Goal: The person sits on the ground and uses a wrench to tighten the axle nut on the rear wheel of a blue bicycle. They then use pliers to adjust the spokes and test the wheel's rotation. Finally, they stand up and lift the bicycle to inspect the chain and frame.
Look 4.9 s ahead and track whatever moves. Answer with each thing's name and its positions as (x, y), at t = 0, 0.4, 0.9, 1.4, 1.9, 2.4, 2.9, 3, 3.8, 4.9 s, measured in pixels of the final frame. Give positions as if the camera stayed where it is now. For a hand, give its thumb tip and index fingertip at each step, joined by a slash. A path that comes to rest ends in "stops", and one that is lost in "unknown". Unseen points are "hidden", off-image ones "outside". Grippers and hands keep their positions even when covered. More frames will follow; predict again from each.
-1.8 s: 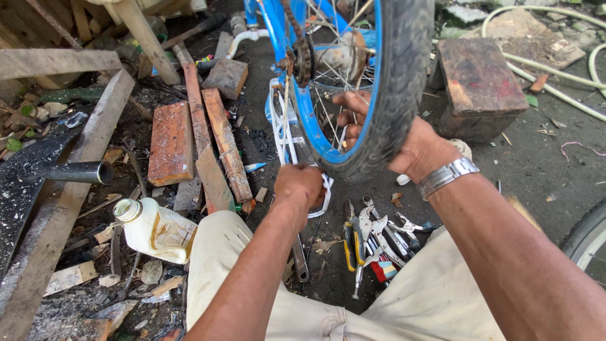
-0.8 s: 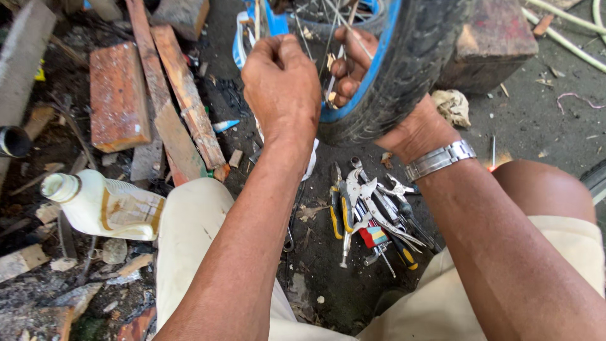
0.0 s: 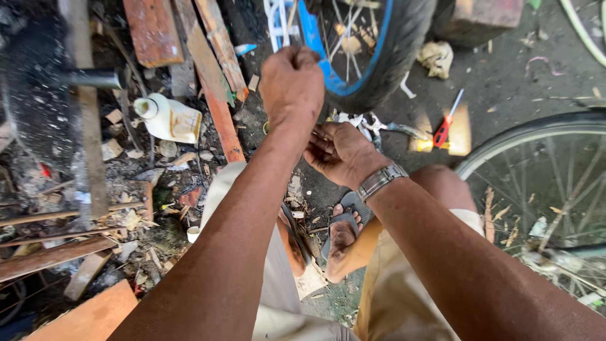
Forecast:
small blue bicycle: (341, 24) (341, 24) (341, 24) (341, 24) (341, 24) (341, 24) (341, 24) (341, 24) outside outside
left hand: (303, 53)/(311, 56) outside unknown
right hand: (321, 129)/(316, 131) (340, 21)/(321, 32) outside unknown

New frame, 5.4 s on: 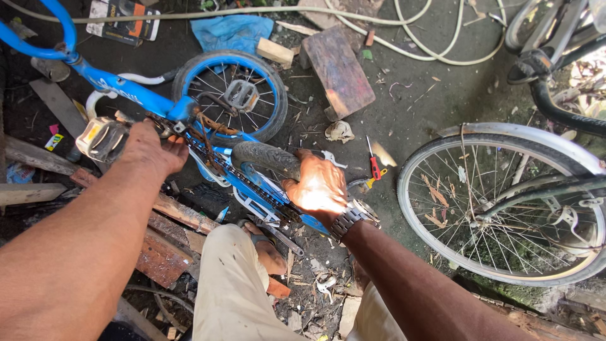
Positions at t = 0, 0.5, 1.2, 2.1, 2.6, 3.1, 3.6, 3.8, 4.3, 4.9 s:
small blue bicycle: (213, 147) (209, 142) (202, 173) (190, 255) (170, 240) (181, 186) (187, 162) (191, 158) (192, 151) (183, 147)
left hand: (149, 125)/(165, 131) (132, 112)/(145, 106) (106, 142)/(146, 134) (94, 262)/(126, 243) (87, 272)/(121, 248) (131, 249)/(148, 222) (139, 211)/(159, 192) (148, 210)/(170, 190) (153, 206)/(172, 188) (160, 207)/(174, 195)
right hand: (286, 184)/(300, 154) (285, 193)/(301, 180) (296, 219)/(320, 209) (349, 229)/(335, 195) (325, 182)/(304, 150) (293, 85)/(266, 60) (274, 45)/(246, 26) (269, 50)/(247, 24) (262, 53)/(240, 23) (204, 115)/(189, 109)

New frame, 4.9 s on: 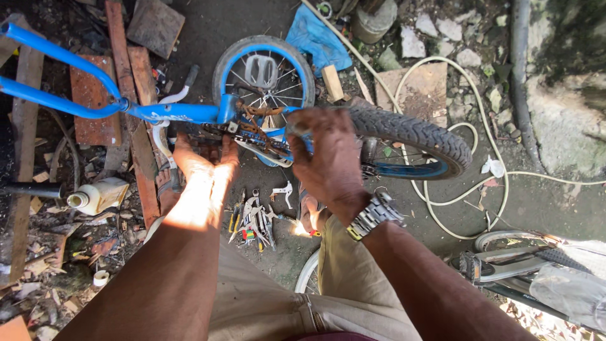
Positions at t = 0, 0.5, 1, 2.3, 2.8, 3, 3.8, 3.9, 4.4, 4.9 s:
small blue bicycle: (248, 123) (247, 116) (246, 115) (249, 111) (265, 120) (259, 139) (270, 187) (272, 188) (259, 174) (241, 101)
left hand: (176, 132)/(194, 131) (181, 132)/(207, 132) (176, 130)/(204, 127) (199, 141)/(223, 158) (180, 144)/(181, 157) (154, 152)/(152, 162) (107, 243)/(84, 229) (112, 254)/(93, 246) (118, 280)/(107, 282) (152, 254)/(148, 250)
right hand: (295, 138)/(291, 124) (259, 138)/(260, 136) (267, 128)/(258, 134) (245, 109)/(239, 125) (266, 124)/(261, 130) (275, 138)/(264, 144) (292, 186)/(286, 190) (290, 188)/(282, 191) (273, 171)/(267, 175) (267, 83)/(261, 90)

